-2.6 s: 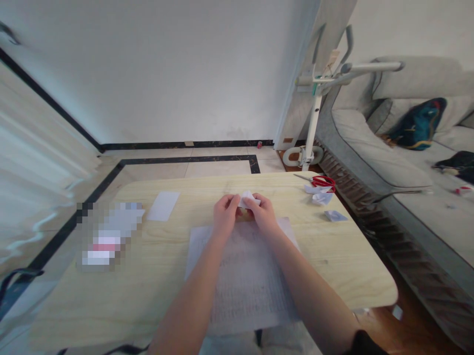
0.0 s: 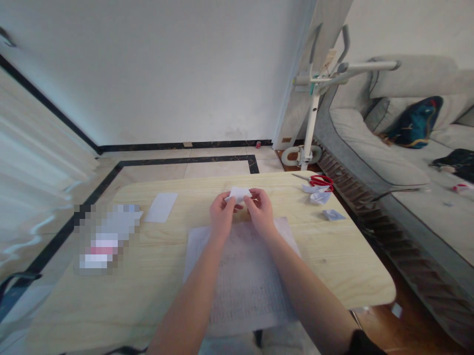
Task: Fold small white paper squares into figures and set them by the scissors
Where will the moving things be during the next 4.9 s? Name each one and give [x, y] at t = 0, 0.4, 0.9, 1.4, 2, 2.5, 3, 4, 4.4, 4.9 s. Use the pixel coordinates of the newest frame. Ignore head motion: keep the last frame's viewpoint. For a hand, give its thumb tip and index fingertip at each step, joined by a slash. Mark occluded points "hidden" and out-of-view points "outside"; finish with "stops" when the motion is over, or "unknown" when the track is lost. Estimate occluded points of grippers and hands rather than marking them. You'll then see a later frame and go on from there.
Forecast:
left hand: [236, 197]/[236, 195] [243, 200]/[243, 203] [241, 200]/[242, 198] [240, 200]/[242, 195] [244, 200]/[243, 192] [248, 202]/[245, 191] [249, 203]/[247, 193] [248, 202]/[251, 201] stops
right hand: [246, 198]/[248, 194] [248, 196]/[251, 191] [247, 198]/[250, 200] [246, 200]/[248, 202] [246, 199]/[243, 198] [248, 195]/[247, 195] [252, 192]/[251, 201] stops

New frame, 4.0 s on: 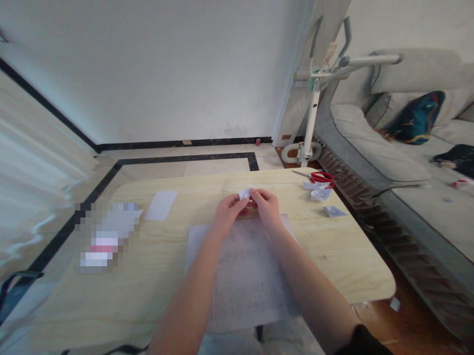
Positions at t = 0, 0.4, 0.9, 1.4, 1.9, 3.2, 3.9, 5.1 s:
left hand: [248, 199]/[251, 198] [248, 198]/[252, 200] [250, 200]/[252, 201] [249, 199]/[251, 204] [252, 200]/[252, 208] [234, 191]/[236, 199] [239, 193]/[240, 204] [234, 192]/[238, 205]
right hand: [252, 189]/[251, 198] [254, 188]/[251, 198] [252, 189]/[249, 198] [248, 193]/[246, 199] [251, 192]/[252, 202] [248, 194]/[248, 204] stops

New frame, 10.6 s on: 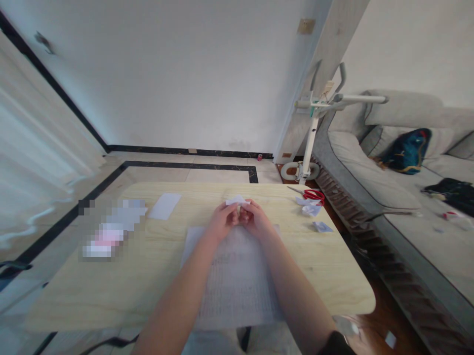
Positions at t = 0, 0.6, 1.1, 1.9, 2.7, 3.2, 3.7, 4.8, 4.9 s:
left hand: [238, 204]/[234, 209] [239, 206]/[236, 209] [237, 204]/[234, 208] [238, 206]/[234, 215] [236, 203]/[235, 213] [236, 206]/[236, 213] [236, 203]/[237, 212] [238, 205]/[237, 199] [237, 205]/[236, 199]
right hand: [243, 205]/[245, 206] [240, 206]/[244, 206] [241, 205]/[246, 209] [240, 207]/[245, 215] [238, 206]/[241, 211] [239, 205]/[241, 205] [242, 203]/[240, 196] [240, 203]/[238, 200] [239, 203]/[238, 200]

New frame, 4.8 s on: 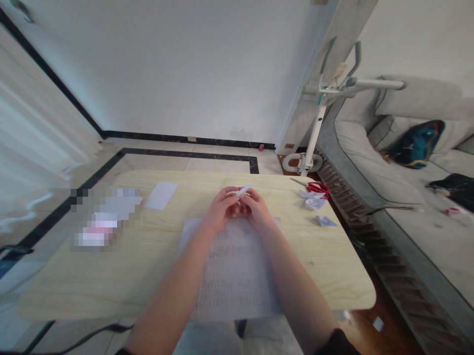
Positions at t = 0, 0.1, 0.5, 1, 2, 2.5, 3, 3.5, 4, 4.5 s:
right hand: [241, 195]/[239, 191] [240, 195]/[239, 191] [239, 195]/[238, 192] [239, 195]/[238, 193] [243, 199]/[243, 188] [241, 198]/[240, 190] [243, 200]/[241, 200] [242, 199]/[242, 201] [243, 199]/[243, 202] [242, 199]/[241, 196]

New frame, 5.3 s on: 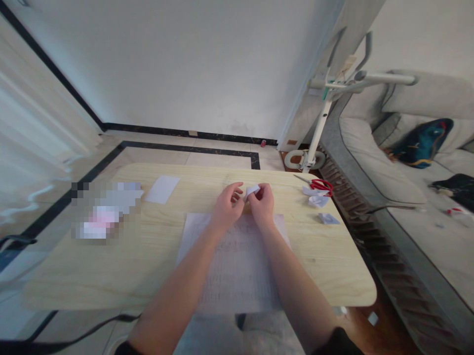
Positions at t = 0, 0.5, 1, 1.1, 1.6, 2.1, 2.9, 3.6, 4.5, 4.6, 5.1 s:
small folded white paper: [253, 190] [248, 192] [243, 193] [242, 192] [244, 191] [243, 193] [242, 191] [240, 191] [246, 189] stops
left hand: [241, 199]/[243, 185] [240, 198]/[244, 188] [238, 195]/[241, 188] [237, 194]/[240, 188] [241, 194]/[242, 192] [239, 195]/[241, 192] [241, 191]/[241, 191] [237, 191]/[239, 188] [242, 192]/[239, 196] stops
right hand: [251, 195]/[254, 190] [248, 194]/[251, 192] [244, 194]/[248, 189] [243, 194]/[248, 189] [245, 192]/[248, 190] [246, 195]/[248, 193] [244, 192]/[247, 191] [244, 192]/[242, 188] [247, 192]/[252, 182] stops

